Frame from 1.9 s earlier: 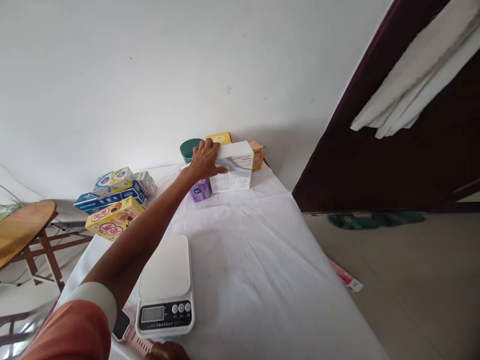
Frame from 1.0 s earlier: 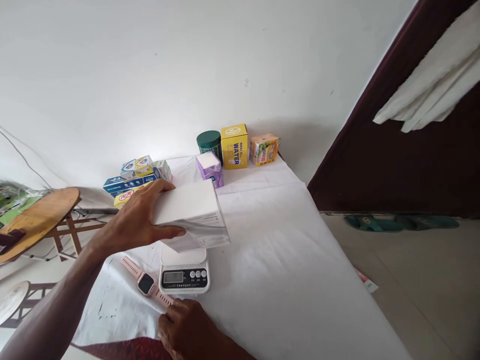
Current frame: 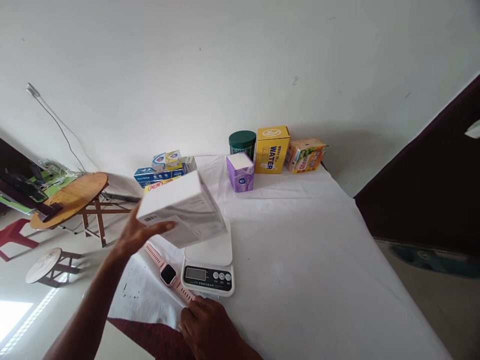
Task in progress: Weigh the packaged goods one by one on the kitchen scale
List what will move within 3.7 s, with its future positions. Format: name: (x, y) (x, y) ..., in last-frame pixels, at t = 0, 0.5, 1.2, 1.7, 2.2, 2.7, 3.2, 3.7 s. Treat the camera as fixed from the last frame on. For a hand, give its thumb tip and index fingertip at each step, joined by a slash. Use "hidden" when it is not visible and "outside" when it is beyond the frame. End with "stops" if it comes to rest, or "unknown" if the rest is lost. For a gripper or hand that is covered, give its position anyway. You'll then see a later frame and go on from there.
white cardboard box: (182, 210) (138, 200) (126, 196) (135, 190) (145, 189) stops
pink smartwatch: (168, 274) (168, 274) (168, 274) (168, 274) (168, 274) (169, 277) (178, 299) (208, 334)
left hand: (174, 223)/(165, 199) (132, 206)/(128, 198) (121, 199)/(120, 194) (129, 191)/(129, 187) (137, 196)/(138, 184) (126, 208)/(115, 193) (165, 249)/(162, 222) (190, 290)/(183, 241)
right hand: (183, 322)/(186, 328) (184, 315)/(187, 327) (183, 312)/(188, 327) (186, 306)/(189, 324) (185, 307)/(187, 325) (154, 292)/(152, 278) (153, 298)/(150, 282) outside/(184, 341)

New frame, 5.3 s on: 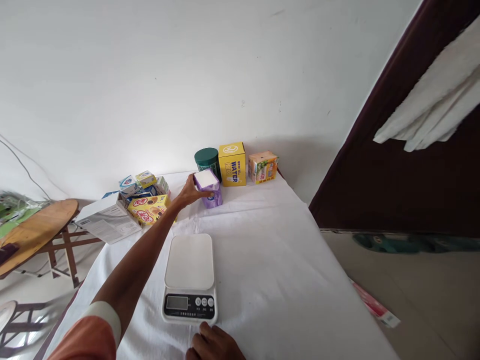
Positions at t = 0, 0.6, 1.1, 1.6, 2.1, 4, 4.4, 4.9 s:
purple tissue pack: (209, 187) (182, 249) (182, 258) (182, 260) (135, 230) (127, 228) stops
dark green canister: (207, 161) (207, 161) (207, 161) (207, 161) (207, 161) (176, 198) (177, 242) (176, 243)
left hand: (214, 194)/(201, 175) (189, 267)/(171, 227) (167, 275)/(179, 222) (168, 255)/(181, 244) (128, 238)/(130, 217) (182, 203)/(164, 169) (184, 252)/(169, 208) (183, 265)/(148, 213)
right hand: (179, 346)/(195, 359) outside outside outside outside outside/(190, 357) outside outside

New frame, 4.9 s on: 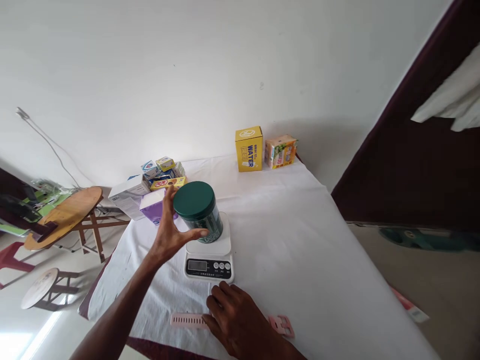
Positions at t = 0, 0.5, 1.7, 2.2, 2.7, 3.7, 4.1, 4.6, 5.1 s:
dark green canister: (199, 211) (171, 220) (123, 210) stops
yellow water cup box: (249, 149) (249, 149) (249, 149) (249, 149) (234, 156) (197, 212) (197, 213) (139, 229) (137, 227)
left hand: (206, 229)/(173, 185) (183, 226)/(159, 206) (191, 173)/(165, 151) (271, 137)/(244, 122) (238, 149)/(220, 142) (200, 230)/(173, 188) (200, 226)/(175, 204) (147, 237)/(120, 228) (149, 228)/(97, 213)
right hand: (205, 315)/(210, 312) (205, 327)/(208, 317) unknown

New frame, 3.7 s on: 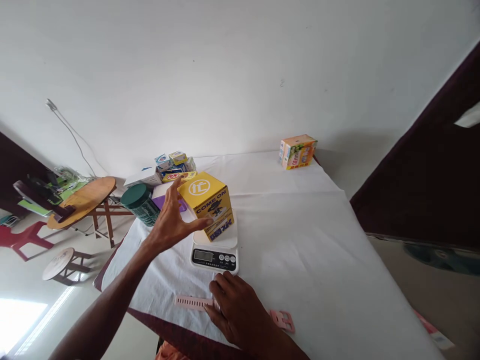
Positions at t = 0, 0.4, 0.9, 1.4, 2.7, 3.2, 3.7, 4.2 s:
yellow water cup box: (208, 204) (208, 205) (151, 215) stops
orange printed package: (298, 151) (298, 151) (298, 151) (298, 151) (280, 162) (208, 207) (208, 214) (207, 215)
left hand: (209, 220)/(186, 178) (210, 217)/(187, 195) (158, 224)/(134, 213) (161, 214)/(116, 196) (280, 165)/(272, 153) (206, 216)/(201, 195) (198, 218)/(192, 192) (212, 224)/(199, 198)
right hand: (208, 304)/(212, 300) (210, 300)/(211, 298) (210, 300)/(212, 300) (203, 305)/(212, 299) (201, 287)/(209, 294) (208, 305)/(212, 300) (209, 300)/(211, 300) (208, 297)/(210, 300)

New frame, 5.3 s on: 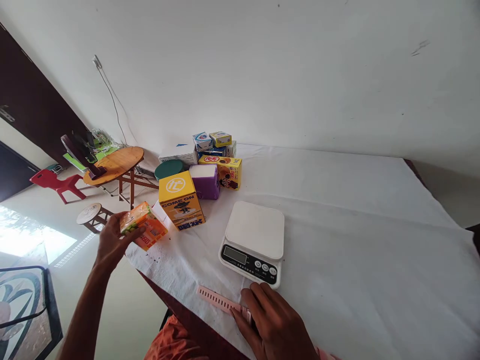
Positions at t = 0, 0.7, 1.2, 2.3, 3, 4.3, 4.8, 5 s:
orange printed package: (144, 226) (163, 219) (170, 215) (209, 224) (262, 217) (358, 157) (366, 150) (362, 149)
left hand: (145, 230)/(131, 215) (166, 223)/(151, 209) (168, 220)/(149, 203) (215, 237)/(195, 202) (260, 230)/(243, 200) (353, 160)/(330, 146) (362, 153)/(342, 141) (363, 154)/(341, 141)

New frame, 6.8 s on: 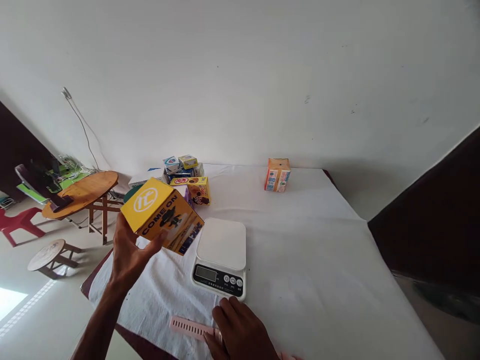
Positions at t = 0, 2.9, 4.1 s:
purple tissue pack: (183, 194) (182, 202) (217, 227)
yellow water cup box: (162, 216) (255, 169) (255, 169)
left hand: (168, 232)/(145, 211) (180, 209)/(183, 185) (216, 246)/(211, 194)

